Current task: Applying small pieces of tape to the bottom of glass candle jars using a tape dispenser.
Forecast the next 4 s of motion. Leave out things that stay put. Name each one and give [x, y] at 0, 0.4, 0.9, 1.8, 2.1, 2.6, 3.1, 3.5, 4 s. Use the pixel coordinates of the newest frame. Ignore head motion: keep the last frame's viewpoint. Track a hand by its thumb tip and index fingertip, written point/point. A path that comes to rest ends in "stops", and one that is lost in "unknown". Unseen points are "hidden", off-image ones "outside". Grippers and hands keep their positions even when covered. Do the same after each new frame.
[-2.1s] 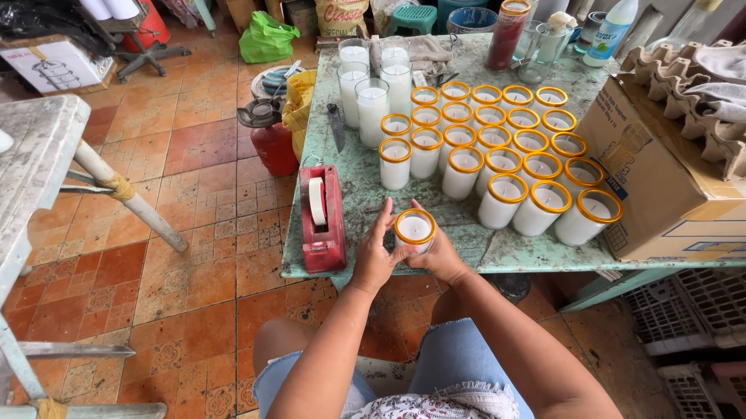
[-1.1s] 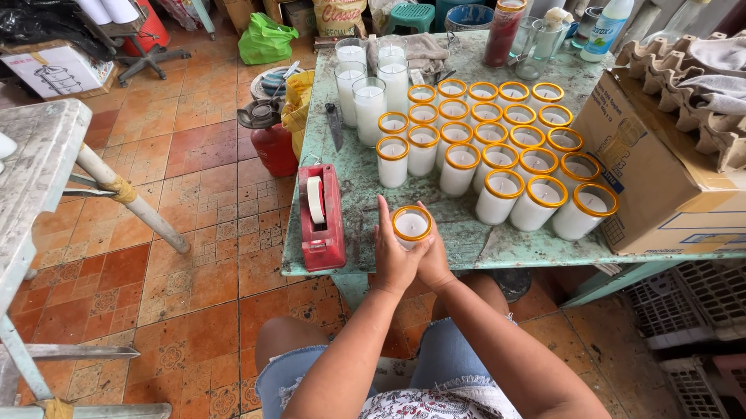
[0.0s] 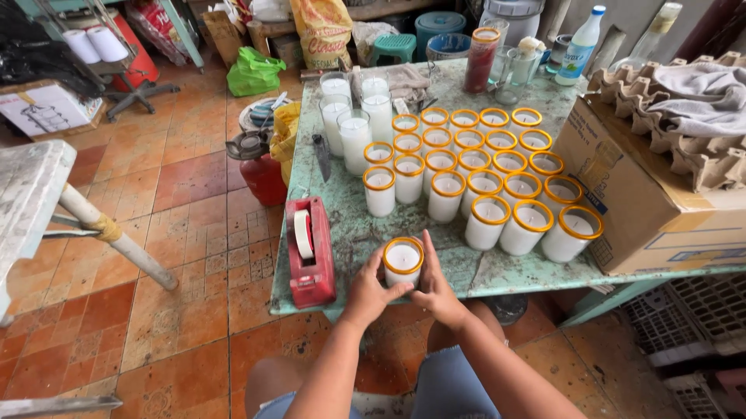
white candle jar with orange rim: [402, 262] [406, 222] [408, 204] [410, 205] [411, 203] [440, 197] stops
white candle jar with orange rim: [446, 194] [446, 194] [441, 196] [431, 231] [430, 228] [430, 229] [429, 228] [424, 221] [410, 199]
left hand: [413, 287]/[388, 243] [419, 235]/[389, 210] [410, 223]/[389, 203] [404, 224]/[391, 210] [403, 224]/[392, 209] [402, 214]/[414, 207] [388, 213]/[409, 202] [435, 236]/[400, 198] [425, 211]/[392, 187]
right hand: [409, 297]/[425, 232] [425, 227]/[463, 202] [424, 220]/[464, 201] [416, 243]/[461, 218] [418, 242]/[458, 218] [420, 246]/[462, 225] [421, 246]/[459, 226] [428, 244]/[459, 225] [424, 244]/[454, 221]

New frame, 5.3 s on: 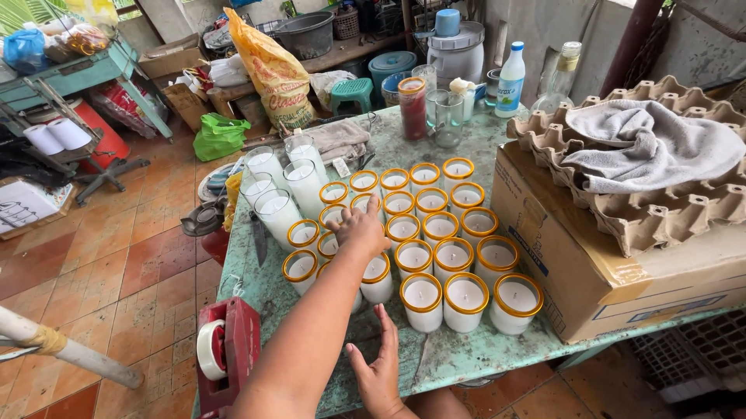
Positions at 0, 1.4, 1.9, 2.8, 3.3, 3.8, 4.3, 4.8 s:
white candle jar with orange rim: [394, 182] [394, 182] [394, 182] [392, 182] [391, 172] [352, 212] [342, 356] [320, 367]
left hand: [390, 243]/[373, 195] [349, 316]/[356, 303] [320, 392]/[326, 386] unknown
right hand: [351, 343]/[380, 307] [349, 346]/[377, 309] [335, 359]/[336, 339] [379, 198]/[384, 155] [386, 189]/[383, 135] [366, 232]/[331, 188] [352, 375]/[324, 332] [282, 412]/[253, 364]

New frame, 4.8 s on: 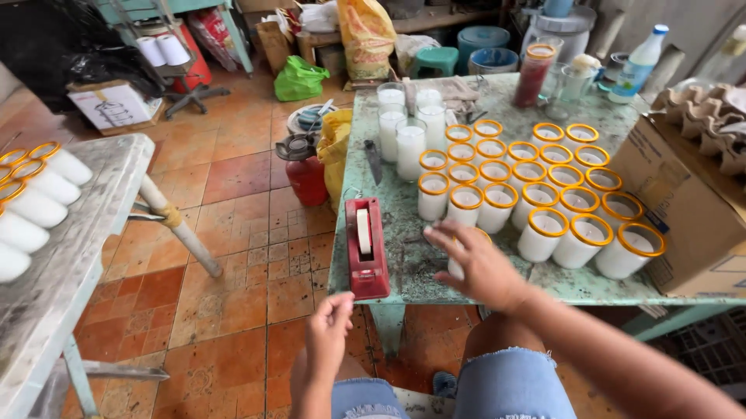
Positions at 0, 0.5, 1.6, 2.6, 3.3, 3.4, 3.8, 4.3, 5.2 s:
left hand: [347, 305]/[353, 298] [365, 256]/[363, 265] [370, 290]/[370, 296] [444, 280]/[434, 278] [460, 262]/[448, 260] [461, 261]/[448, 260] [460, 258]/[446, 258] [455, 263]/[443, 252] [454, 251]/[437, 231]
right hand: [435, 277]/[427, 232] [378, 282]/[380, 271] [386, 280]/[381, 270] [459, 271]/[449, 230] [458, 274]/[451, 242] [460, 267]/[451, 242] stops

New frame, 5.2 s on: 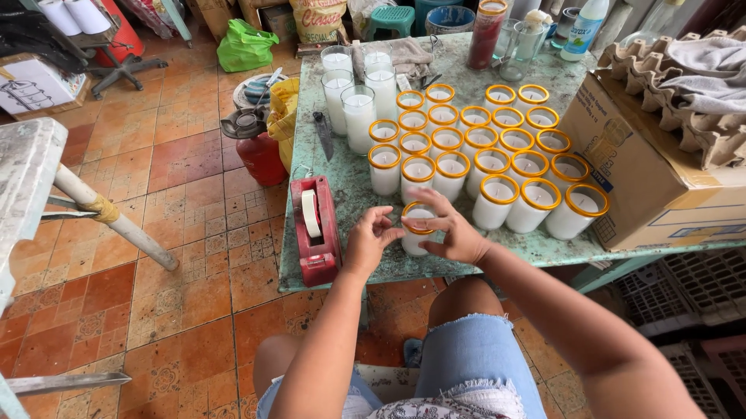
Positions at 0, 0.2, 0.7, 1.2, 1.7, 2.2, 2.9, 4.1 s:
left hand: [407, 232]/[389, 211] [425, 246]/[387, 189] [441, 242]/[392, 190] [430, 248]/[394, 195] [422, 253]/[389, 196] [413, 249]/[384, 195] [425, 249]/[386, 200] [425, 253]/[377, 196]
right hand: [414, 247]/[404, 224] [407, 250]/[449, 188] [401, 250]/[431, 194] [403, 254]/[427, 194] [403, 260]/[420, 198] [403, 263]/[416, 199] [401, 256]/[421, 198] [400, 267]/[415, 211]

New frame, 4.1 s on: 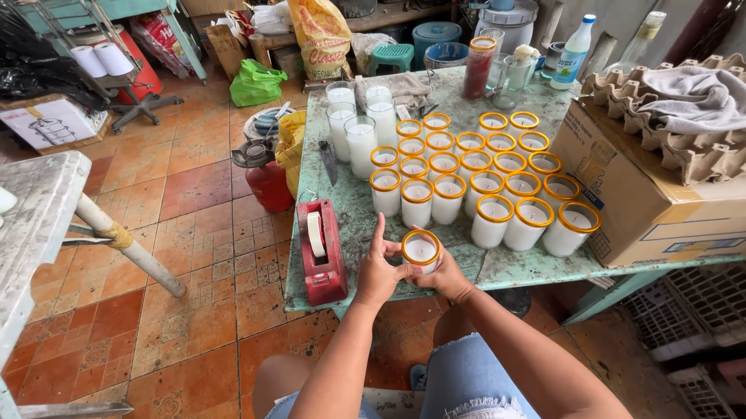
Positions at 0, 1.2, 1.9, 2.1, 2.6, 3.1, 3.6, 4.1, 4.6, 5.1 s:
left hand: [424, 271]/[377, 216] [430, 268]/[375, 219] [392, 271]/[357, 223] [309, 261]/[298, 239] [318, 258]/[321, 272] [315, 289]/[315, 304] [329, 291]/[329, 297] [359, 323]/[358, 328] [374, 334]/[360, 345] [405, 271]/[394, 269]
right hand: [400, 285]/[414, 231] [403, 274]/[425, 226] [395, 271]/[425, 229] [395, 275]/[443, 229] [338, 290]/[341, 263] [334, 287]/[336, 274] [340, 288]/[335, 272] [395, 267]/[388, 227] [416, 272]/[391, 232] [413, 273]/[393, 242]

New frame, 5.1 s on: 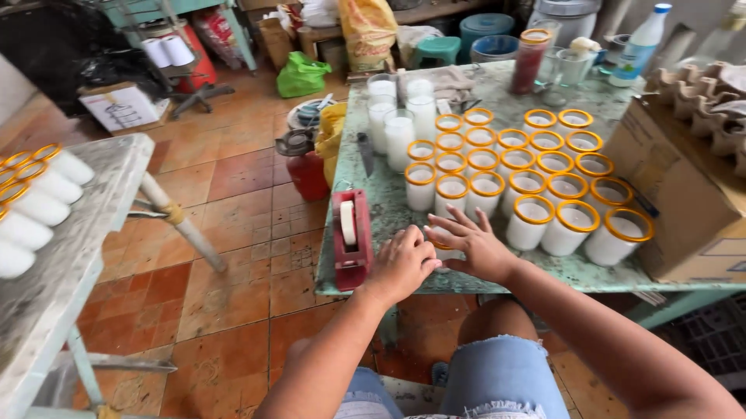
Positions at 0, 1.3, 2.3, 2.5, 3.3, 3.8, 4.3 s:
left hand: [436, 264]/[425, 262] [445, 261]/[429, 252] [432, 245]/[413, 246] [423, 239]/[406, 228] [460, 252]/[423, 205] [448, 255]/[415, 201] [450, 259]/[414, 206]
right hand: [444, 268]/[426, 235] [439, 269]/[427, 234] [436, 256]/[425, 236] [435, 266]/[424, 235] [429, 260]/[425, 235] [432, 262]/[428, 230] [433, 269]/[466, 212]

